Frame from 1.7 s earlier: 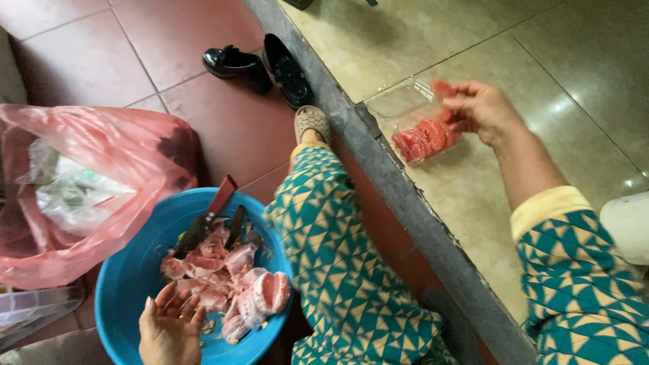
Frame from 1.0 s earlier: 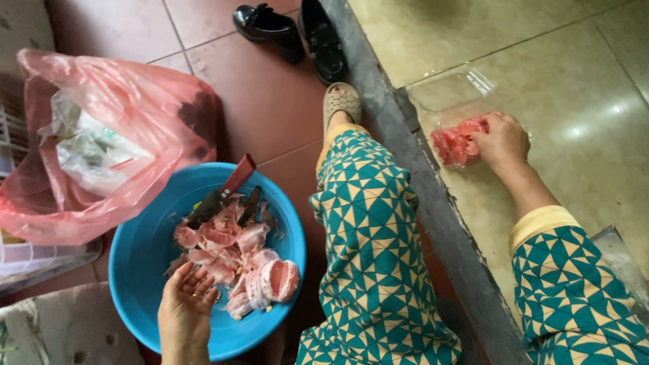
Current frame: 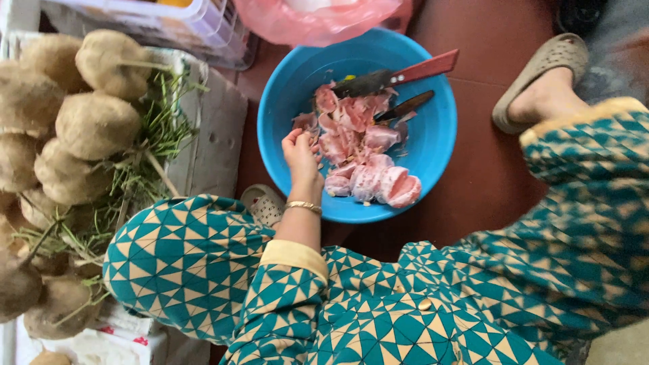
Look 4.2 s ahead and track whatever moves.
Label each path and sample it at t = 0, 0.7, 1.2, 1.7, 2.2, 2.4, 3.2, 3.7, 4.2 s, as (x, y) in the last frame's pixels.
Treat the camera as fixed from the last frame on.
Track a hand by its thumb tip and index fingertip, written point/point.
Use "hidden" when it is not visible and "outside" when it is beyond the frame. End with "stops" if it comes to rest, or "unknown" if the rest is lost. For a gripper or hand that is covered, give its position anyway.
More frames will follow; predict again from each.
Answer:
pink pomelo segment with membrane: (389, 184) (389, 184) (399, 179) (391, 173) (358, 134) (335, 117) (328, 124) (344, 116) (351, 115)
pink pomelo segment with membrane: (405, 191) (405, 191) (411, 200) (406, 189) (416, 159) (404, 179) (400, 195) stops
small dark-handled knife: (406, 106) (406, 106) (406, 106) (406, 106) (406, 106) (406, 106) (393, 114) (409, 126) (417, 136)
left hand: (307, 134)/(299, 131) (329, 162)/(328, 158) (408, 183)/(397, 174) (409, 179)/(396, 157) (346, 121)/(358, 120) (323, 103)/(336, 99) (311, 109)/(336, 110) (319, 102)/(345, 92) (327, 105)/(332, 96)
right hand: (571, 98)/(552, 72) (405, 176)/(406, 164) (400, 200)/(394, 164) (406, 185)/(398, 141) (417, 153)/(414, 106) (409, 175)/(405, 147) (411, 115)/(412, 115) (427, 122)/(401, 122) (423, 153)/(421, 122)

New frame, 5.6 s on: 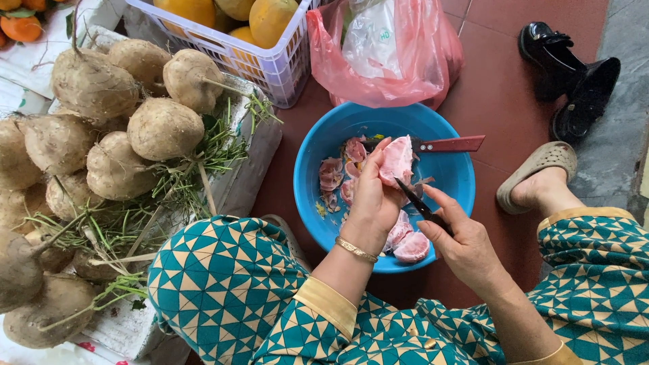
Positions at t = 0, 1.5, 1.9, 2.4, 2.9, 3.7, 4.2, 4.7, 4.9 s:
pink pomelo segment with membrane: (396, 161) (423, 162) (421, 165) (411, 163) (421, 167) (420, 171) (424, 180) (402, 158) (401, 154)
small dark-handled knife: (424, 209) (427, 176) (432, 172) (447, 179) (449, 179) (454, 160) (478, 165) (467, 177) (453, 195)
left hand: (378, 150)/(387, 136) (408, 157)/(419, 140) (401, 159)/(411, 151) (396, 150)/(407, 139) (404, 155)/(415, 145) (404, 155)/(417, 145) (414, 163)/(442, 152) (390, 146)/(399, 133) (387, 143)/(394, 127)
right hand: (423, 225)/(425, 186) (423, 197)/(437, 153) (426, 196)/(445, 147) (443, 202)/(457, 156) (440, 198)/(457, 152) (436, 176)/(449, 134) (497, 158)/(476, 146) (477, 176)/(461, 148) (460, 196)/(443, 162)

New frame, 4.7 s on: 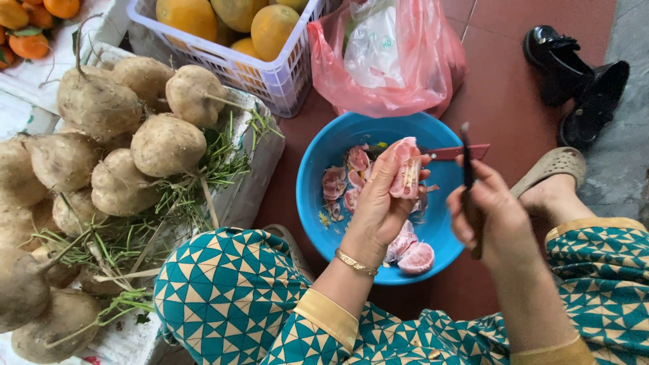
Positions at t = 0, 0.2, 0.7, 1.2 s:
small dark-handled knife: (469, 188) (454, 206) (452, 165) (447, 166)
right hand: (480, 186)/(463, 157) (463, 207)/(445, 172) (429, 179)/(447, 128) (427, 179)/(441, 123)

